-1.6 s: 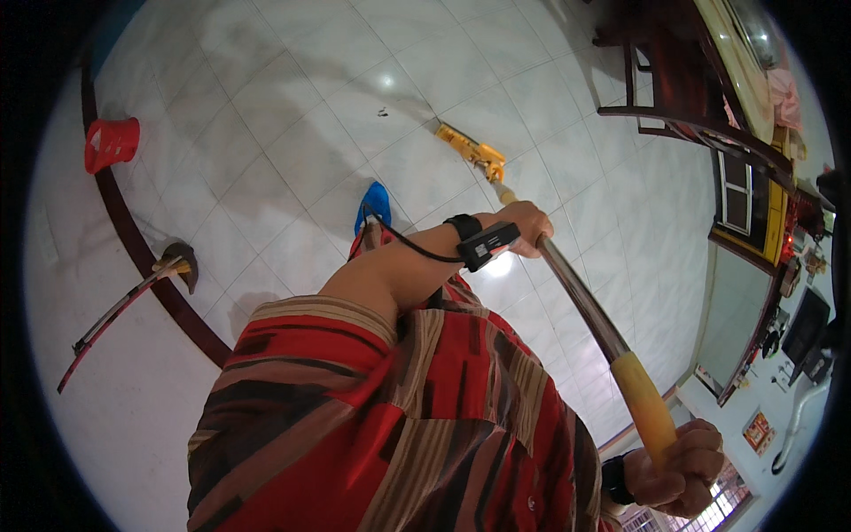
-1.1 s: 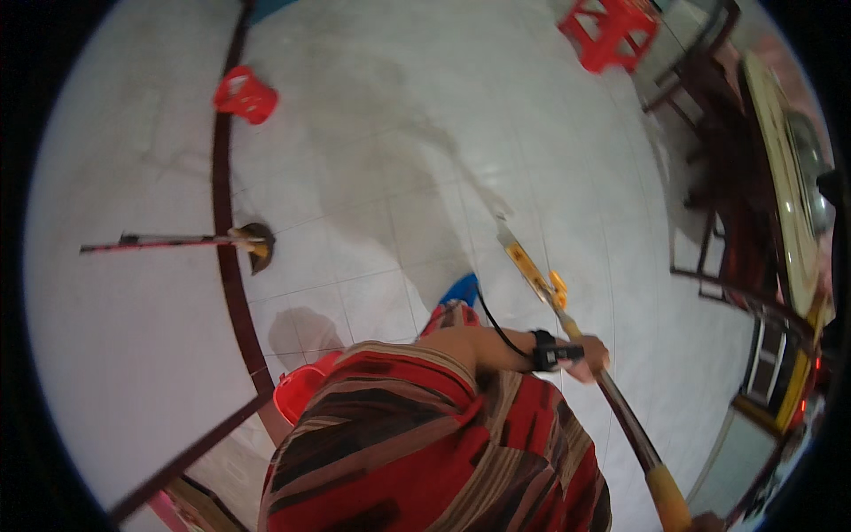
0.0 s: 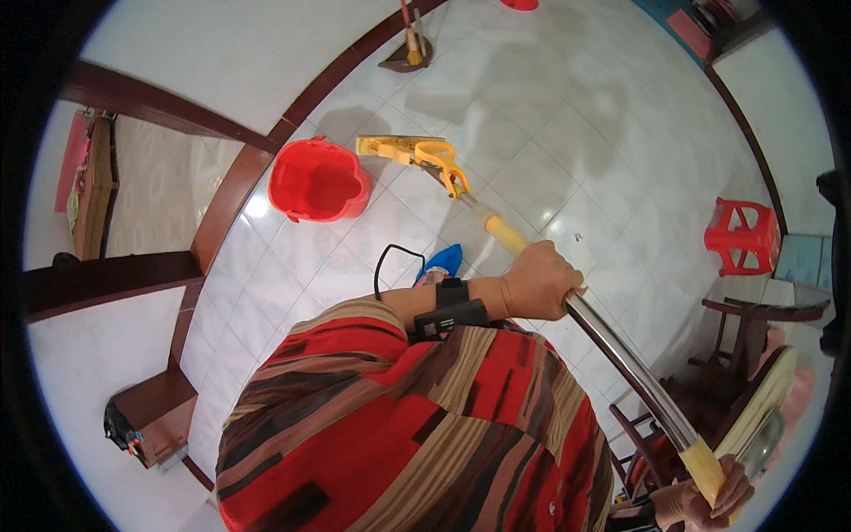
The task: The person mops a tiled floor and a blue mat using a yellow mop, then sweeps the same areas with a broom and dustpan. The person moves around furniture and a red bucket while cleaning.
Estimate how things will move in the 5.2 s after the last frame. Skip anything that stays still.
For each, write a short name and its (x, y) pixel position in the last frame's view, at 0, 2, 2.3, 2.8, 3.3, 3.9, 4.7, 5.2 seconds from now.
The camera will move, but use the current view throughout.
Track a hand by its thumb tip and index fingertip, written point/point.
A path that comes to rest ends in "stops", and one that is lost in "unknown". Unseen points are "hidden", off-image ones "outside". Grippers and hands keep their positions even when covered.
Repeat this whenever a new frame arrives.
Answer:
yellow sponge mop with metal handle: (574, 303) (263, 169) (192, 167) (162, 158) (154, 154) (205, 118) (210, 106) (223, 105)
left hand: (573, 292)/(558, 292) (354, 186)/(346, 183) (320, 195)/(313, 190) (300, 173)/(291, 174) (292, 169)/(288, 171) (240, 120)/(241, 129) (245, 110)/(247, 114) (249, 111)/(250, 112)

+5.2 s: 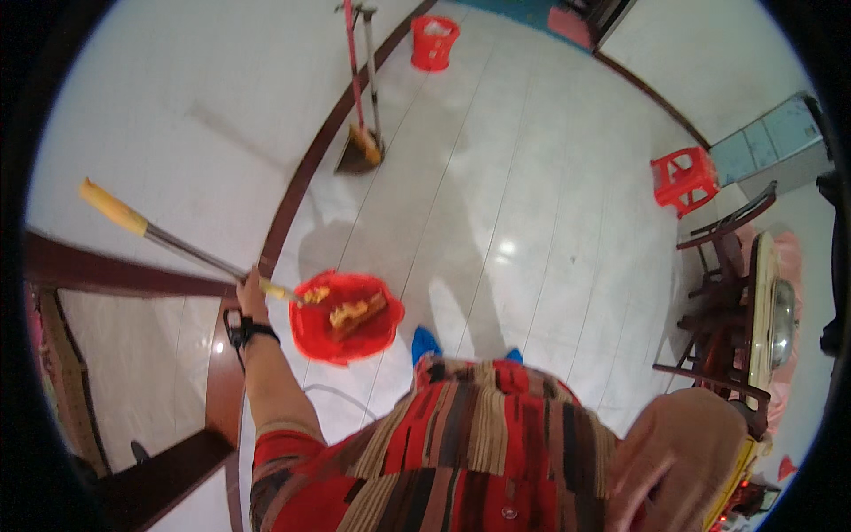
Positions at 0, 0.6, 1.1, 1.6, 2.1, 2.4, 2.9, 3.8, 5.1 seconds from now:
broom with red handle and yellow bristles: (355, 73) (355, 73) (355, 73) (355, 73) (355, 73) (355, 73) (347, 72) (448, 69) (672, 228)
brown long-handled dustpan: (356, 156) (356, 156) (356, 156) (356, 156) (356, 156) (356, 156) (361, 165) (424, 181) (513, 272)
left hand: (253, 268)/(251, 269) (264, 262)/(261, 266) (263, 274)/(262, 271) (332, 294)/(320, 296) (388, 113)/(374, 121) (367, 49)/(342, 63) (357, 26)/(339, 34) (472, 53)/(471, 47) (656, 123)/(655, 123)
right hand: outside (604, 409)/(588, 380) (580, 369)/(569, 353) (576, 326)/(573, 321) (587, 301)/(585, 302) (570, 337)/(570, 339) (569, 294)/(567, 297) (552, 284)/(550, 286) (703, 207)/(692, 220)

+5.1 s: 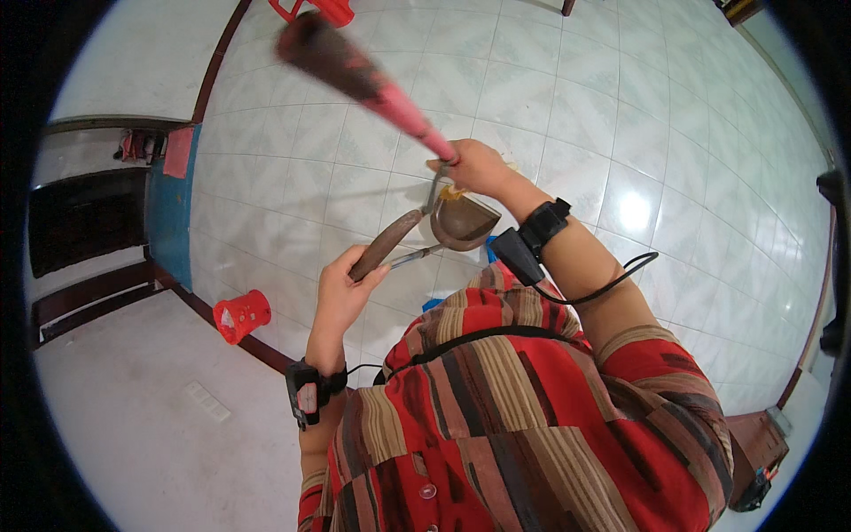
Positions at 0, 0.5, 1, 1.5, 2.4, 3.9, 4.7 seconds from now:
broom with red handle and yellow bristles: (432, 142) (564, 235) (577, 264) (571, 190) (575, 256) (517, 244) (530, 266)
brown long-handled dustpan: (463, 223) (442, 213) (441, 212) (440, 209) (440, 208) (403, 246) (396, 263)
left hand: (384, 272)/(377, 260) (368, 265)/(362, 261) (356, 251)/(346, 249) (355, 244)/(345, 245) (360, 239)/(352, 240) (314, 303)/(307, 305) (303, 343)/(296, 341)
right hand: (430, 167)/(441, 169) (556, 236)/(545, 232) (572, 259)/(570, 262) (562, 202)/(564, 202) (592, 324)/(595, 300) (536, 296)/(531, 271) (554, 329)/(550, 305)

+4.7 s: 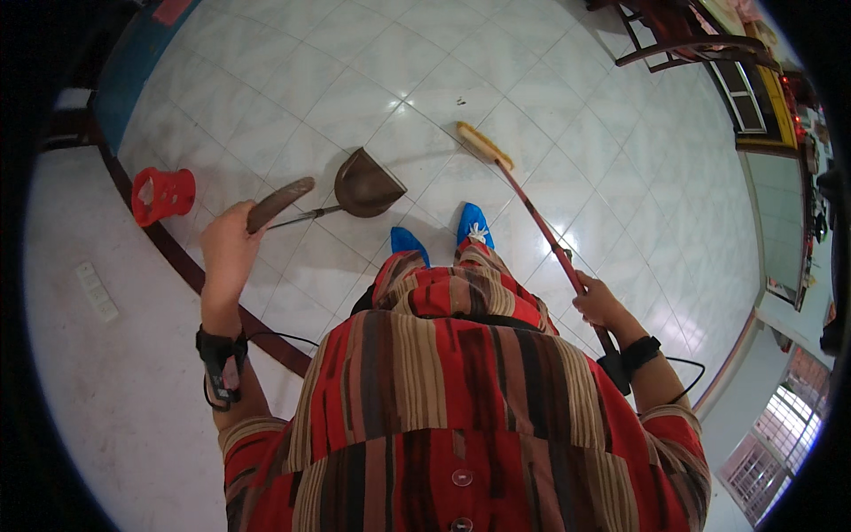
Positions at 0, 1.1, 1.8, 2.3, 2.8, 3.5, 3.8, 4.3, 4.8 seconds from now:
broom with red handle and yellow bristles: (548, 235) (442, 237) (424, 240) (403, 234) (458, 167) (363, 69) outside outside outside
brown long-handled dustpan: (366, 186) (317, 202) (310, 217) (290, 220) (291, 174) (241, 158) (196, 112) (177, 40) (155, 34)
left hand: (266, 220)/(256, 213) (257, 240)/(251, 232) (239, 259)/(233, 250) (241, 263)/(237, 257) (236, 255)/(232, 255) (182, 283)/(174, 282) (141, 213)/(137, 226) (117, 115)/(113, 126) (99, 100)/(95, 110)
right hand: (575, 303)/(571, 277) (530, 302)/(518, 276) (518, 299)/(505, 280) (496, 281)/(484, 269) (540, 211)/(524, 203) (459, 75)/(441, 77) outside/(391, 0) outside outside

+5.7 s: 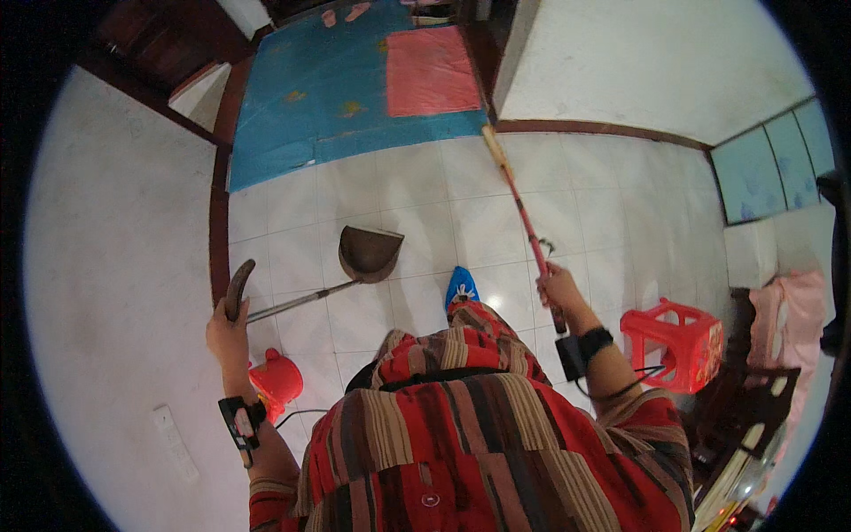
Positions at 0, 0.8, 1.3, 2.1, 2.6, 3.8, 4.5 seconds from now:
broom with red handle and yellow bristles: (528, 226) (440, 177) (432, 131) (388, 72) (376, 89) outside (354, 12)
brown long-handled dustpan: (370, 254) (333, 144) (299, 136) (301, 92) (306, 81) (288, 33) (293, 26)
left hand: (242, 299)/(230, 301) (272, 149)/(260, 160) (267, 143)/(254, 151) (248, 108)/(237, 119) (247, 99)/(238, 108) (248, 59)/(241, 67) (244, 51)/(239, 53)
right hand: (541, 278)/(539, 273) (493, 226)/(485, 214) (448, 160)/(449, 160) (421, 87)/(417, 88) (423, 84)/(417, 90) outside outside/(388, 3)

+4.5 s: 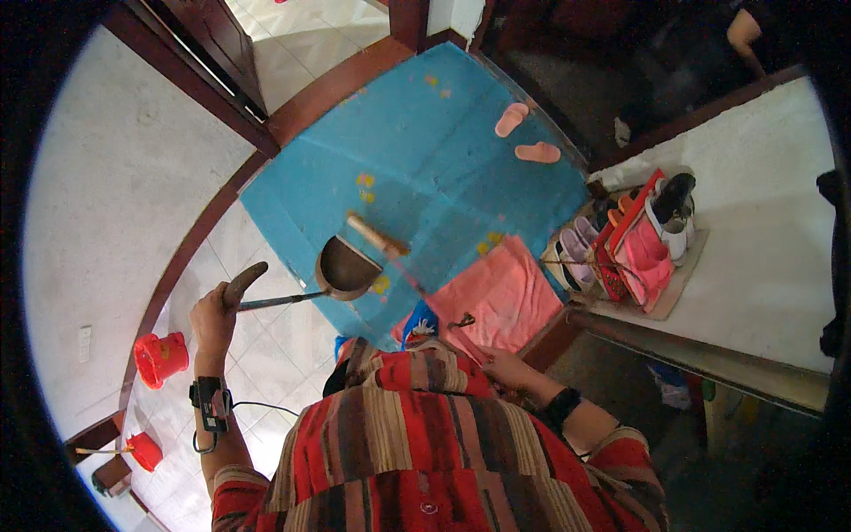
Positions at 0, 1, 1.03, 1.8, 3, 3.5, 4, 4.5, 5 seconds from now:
broom with red handle and yellow bristles: (439, 313) (493, 99) (492, 92) (472, 63) (427, 100) (444, 101) (498, 101) (437, 144) (420, 110)
brown long-handled dustpan: (346, 269) (327, 118) (329, 113) (366, 88) (332, 81) (334, 91) (352, 91) (339, 100) (306, 118)
left hand: (234, 299)/(228, 295) (253, 157)/(249, 156) (257, 152)/(252, 150) (271, 125)/(266, 122) (282, 93)/(270, 101) (279, 101)/(266, 107) (278, 99)/(266, 106) (285, 100)/(274, 104) (266, 132)/(261, 131)
right hand: (478, 372)/(473, 355) (510, 135)/(513, 135) (510, 128)/(512, 128) (476, 87)/(477, 85) (479, 123)/(469, 118) (516, 127)/(505, 122) (522, 134)/(518, 130) (518, 175)/(503, 170) (465, 144)/(456, 139)

